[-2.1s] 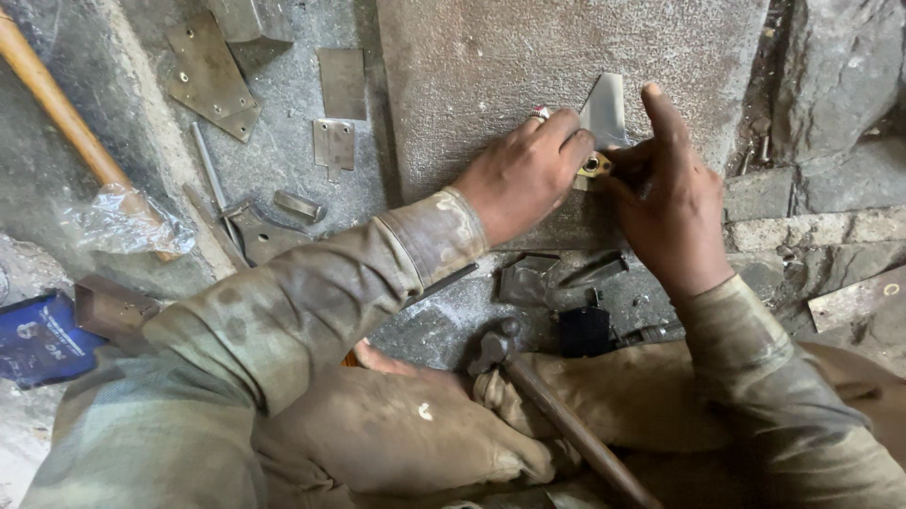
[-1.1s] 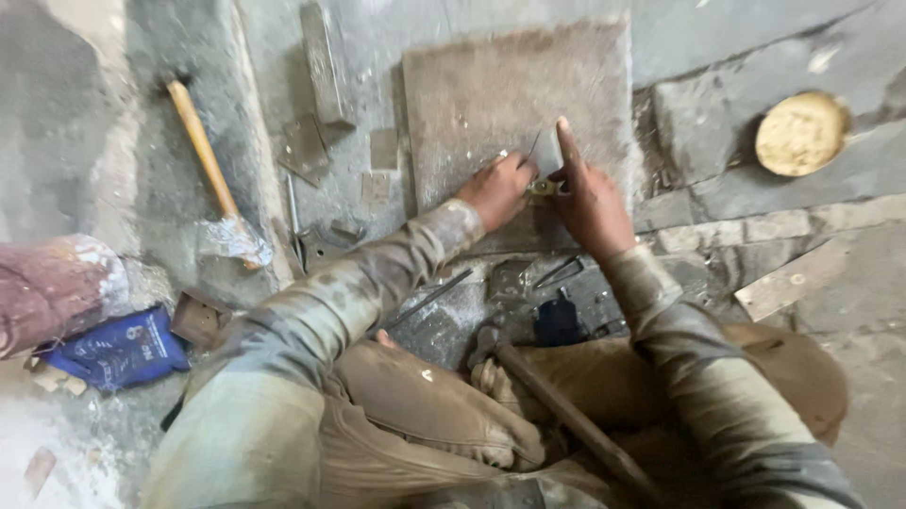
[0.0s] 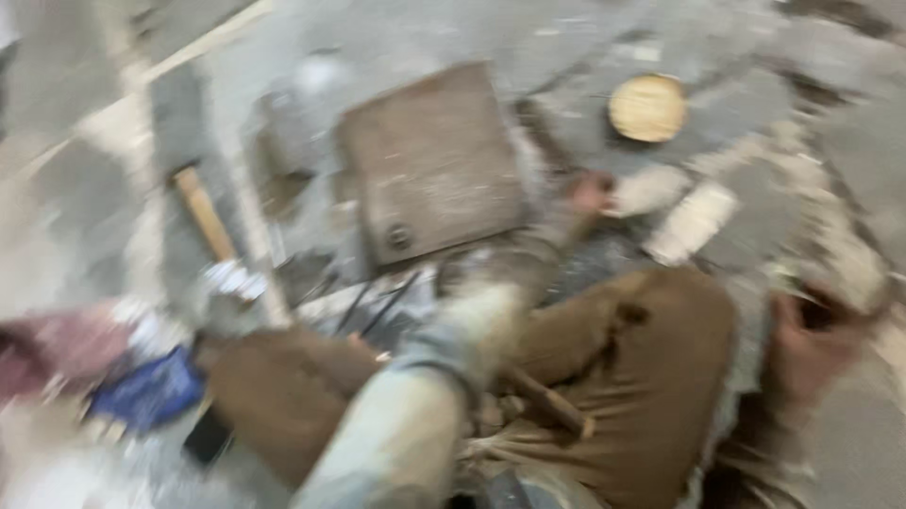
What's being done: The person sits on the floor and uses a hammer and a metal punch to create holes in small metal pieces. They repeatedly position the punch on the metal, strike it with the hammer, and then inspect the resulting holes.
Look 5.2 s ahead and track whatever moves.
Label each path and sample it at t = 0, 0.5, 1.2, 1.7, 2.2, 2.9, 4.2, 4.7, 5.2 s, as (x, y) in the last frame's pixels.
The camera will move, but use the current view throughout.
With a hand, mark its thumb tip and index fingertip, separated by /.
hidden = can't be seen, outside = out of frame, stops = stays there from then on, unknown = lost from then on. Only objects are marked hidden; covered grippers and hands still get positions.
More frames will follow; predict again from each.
small brass lock fitting: hidden (607, 243) (529, 242) (536, 241) (469, 242) (413, 214) (406, 263) (396, 305) (398, 304)
tapered shiny metal plate: (648, 189) (613, 173) stops
small rectangular metal plate: hidden hidden (444, 143) (425, 162) stops
left hand: (612, 199)/(610, 185) (374, 148)/(372, 150) (435, 140)/(432, 131) (499, 261)/(503, 223) (442, 267)/(426, 229) (408, 222)/(414, 195) (379, 253)/(422, 241) (372, 287)/(420, 276) (369, 287)/(418, 279)
right hand: (774, 307)/(842, 294) (621, 269)/(666, 237) (538, 258)/(584, 202) (544, 260)/(548, 224) (517, 244)/(515, 215) (677, 84)/(656, 44) (444, 272)/(411, 261) (433, 324)/(383, 313) (440, 318)/(391, 305)

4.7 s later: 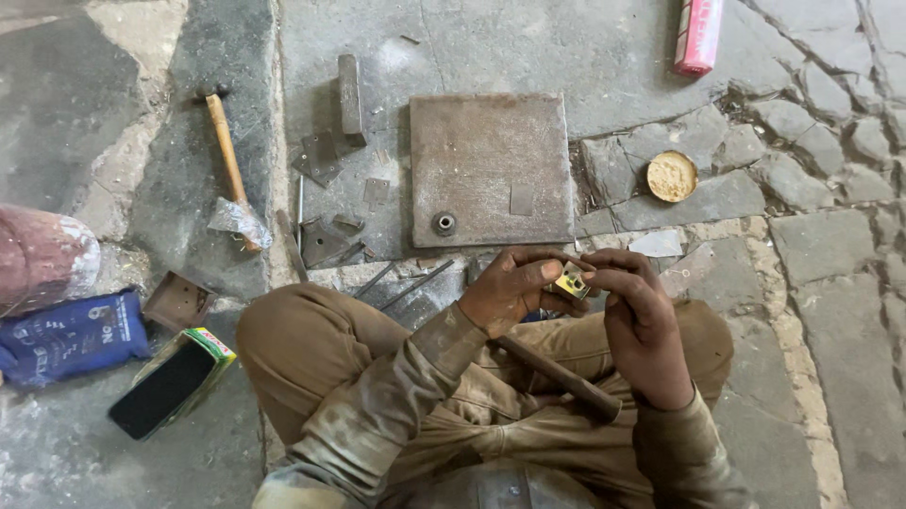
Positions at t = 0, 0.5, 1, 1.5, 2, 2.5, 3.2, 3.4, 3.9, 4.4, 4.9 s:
small brass lock fitting: (573, 281) (575, 281) (571, 274) (581, 257) (579, 258) (579, 267) (580, 279) (580, 281) (578, 266) (574, 257) (573, 270)
left hand: (552, 263)/(582, 265) (554, 261)/(584, 266) (550, 259)/(584, 259) (563, 278)/(581, 231) (560, 276)/(579, 229) (557, 280)/(583, 238) (557, 286)/(587, 253) (558, 288)/(588, 254) (555, 269)/(579, 243) (557, 256)/(565, 249) (560, 263)/(567, 263)
right hand: (613, 299)/(589, 278) (619, 296)/(592, 273) (626, 295)/(606, 271) (606, 324)/(587, 271) (614, 321)/(585, 272) (619, 314)/(594, 276) (639, 298)/(601, 273) (637, 292)/(595, 274) (757, 380)/(773, 371) (724, 421)/(732, 407) (629, 315)/(583, 276)

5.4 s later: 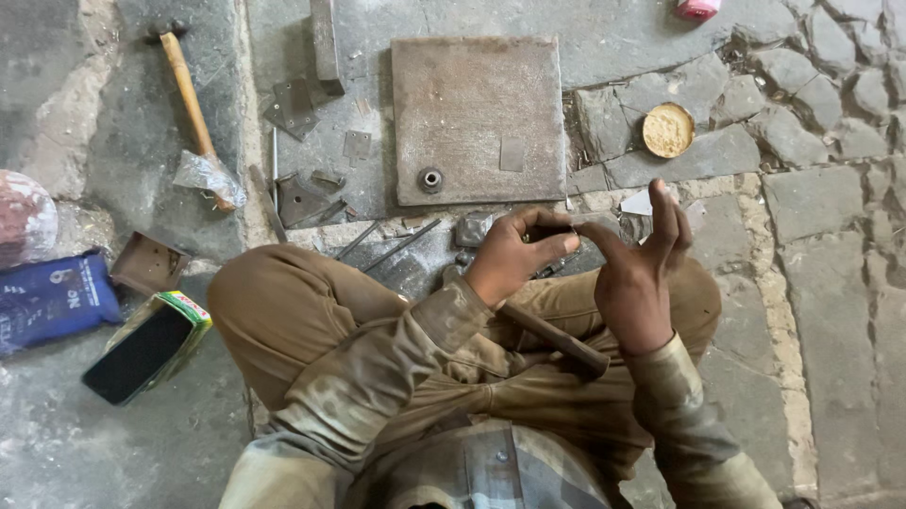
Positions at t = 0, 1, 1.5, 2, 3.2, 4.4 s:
small brass lock fitting: (569, 230) (496, 172) (539, 82) (512, 125) (497, 146) (505, 142)
left hand: (573, 242)/(572, 226) (508, 193)/(488, 171) (528, 142)/(517, 130) (495, 185)/(495, 165) (479, 202)/(481, 181) (469, 173)/(475, 179)
right hand: (624, 255)/(585, 226) (528, 238)/(534, 209) (538, 151)/(542, 132) (513, 176)/(515, 159) (496, 197)/(500, 182) (497, 182)/(498, 176)

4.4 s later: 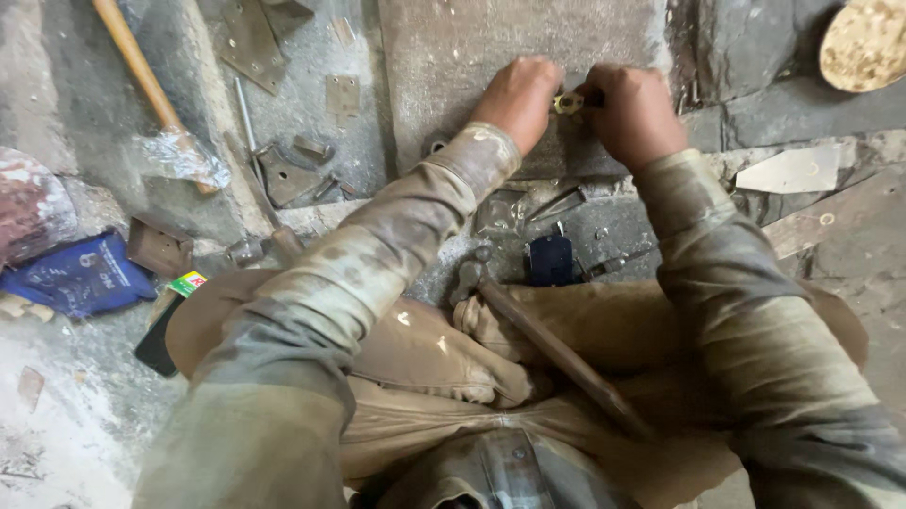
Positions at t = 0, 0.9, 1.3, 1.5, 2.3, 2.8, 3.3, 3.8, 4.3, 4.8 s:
small brass lock fitting: (568, 103) (541, 163) (316, 130) (264, 134) stops
short steel punch: (313, 148) (313, 148) (313, 148) (313, 148) (470, 174) (530, 65) (579, 51) (589, 56) (581, 64) (582, 67)
ball-peen hammer with dark handle: (552, 346) (552, 346) (552, 346) (552, 346) (552, 346) (646, 297) (777, 240) (709, 296) (629, 254) (822, 239)
left hand: (541, 82)/(550, 91) (538, 92)/(540, 64) (347, 62)/(350, 59) (347, 38)/(351, 49) (477, 157)/(474, 111) (554, 59)/(555, 22) (586, 50)/(589, 53) (597, 50)/(589, 63) (594, 52)/(587, 66) (588, 65)/(598, 59)
right hand: (583, 100)/(587, 89) (604, 101)/(615, 64) (743, 279)/(755, 261) (711, 276)/(712, 260) (572, 327)/(570, 296) (624, 328)/(645, 294) (658, 196)/(684, 184) (660, 331)/(682, 300) (616, 302)/(666, 248) (722, 295)/(763, 263)

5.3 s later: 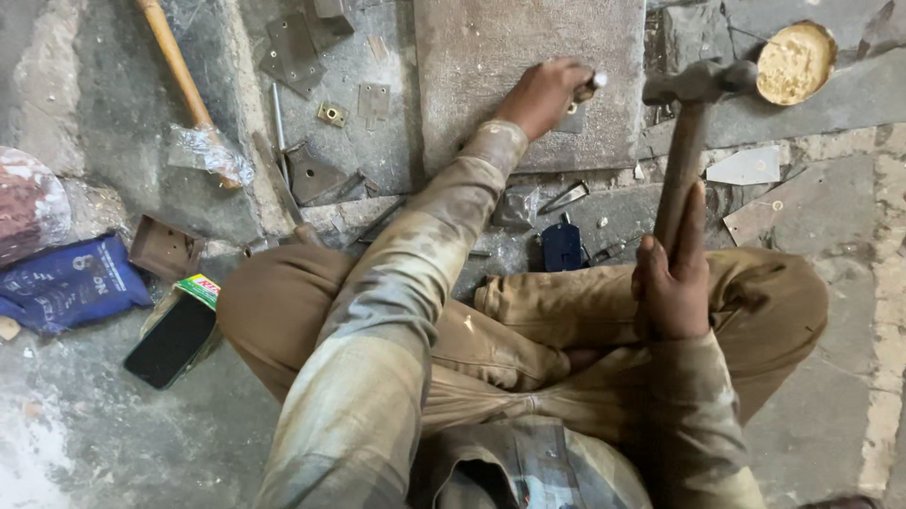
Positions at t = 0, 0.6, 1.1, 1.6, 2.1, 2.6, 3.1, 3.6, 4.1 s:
ball-peen hammer with dark handle: (678, 184) (754, 174) (864, 256) (672, 207) (663, 201) (867, 234) (651, 195) (652, 190) (795, 214)
left hand: (583, 111)/(590, 89) (578, 95)/(582, 92) (580, 98)/(581, 90) (585, 90)/(586, 86) (584, 89)/(579, 93) (578, 91)/(581, 86) (580, 84)/(584, 79) (579, 91)/(576, 86) (583, 100)/(581, 89)
right hand: (648, 244)/(699, 190) (698, 249)/(781, 184) (687, 218)/(755, 159) (640, 256)/(685, 208) (631, 249)/(681, 194) (687, 215)/(748, 148) (621, 246)/(664, 196) (622, 246)/(665, 192) (664, 216)/(714, 152)

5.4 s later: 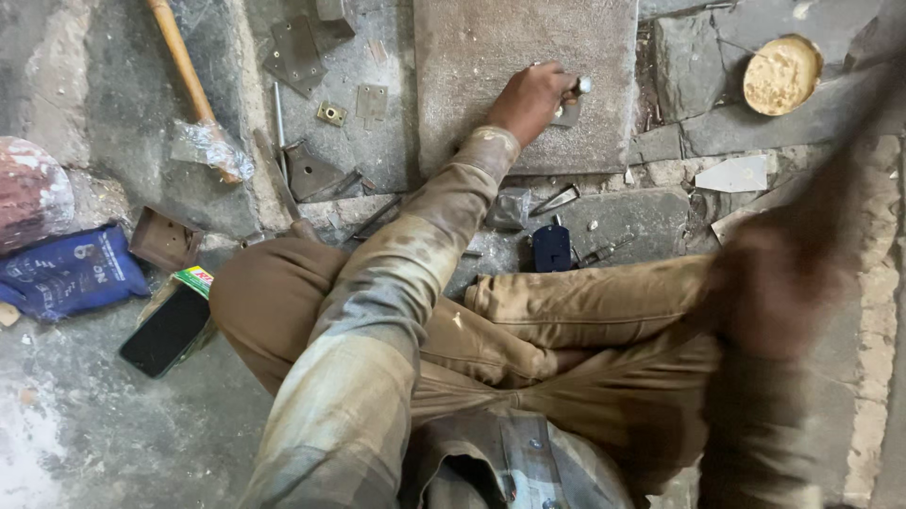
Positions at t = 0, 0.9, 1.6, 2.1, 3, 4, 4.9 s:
ball-peen hammer with dark handle: (835, 170) (733, 211) (685, 203) (651, 197) (651, 194) (648, 196) hidden
right hand: (706, 255)/(781, 196) (630, 207)/(644, 200) (704, 233)/(776, 172) (625, 243)/(675, 193) (630, 250)/(679, 187) (616, 246)/(661, 198) (671, 215)/(727, 152)

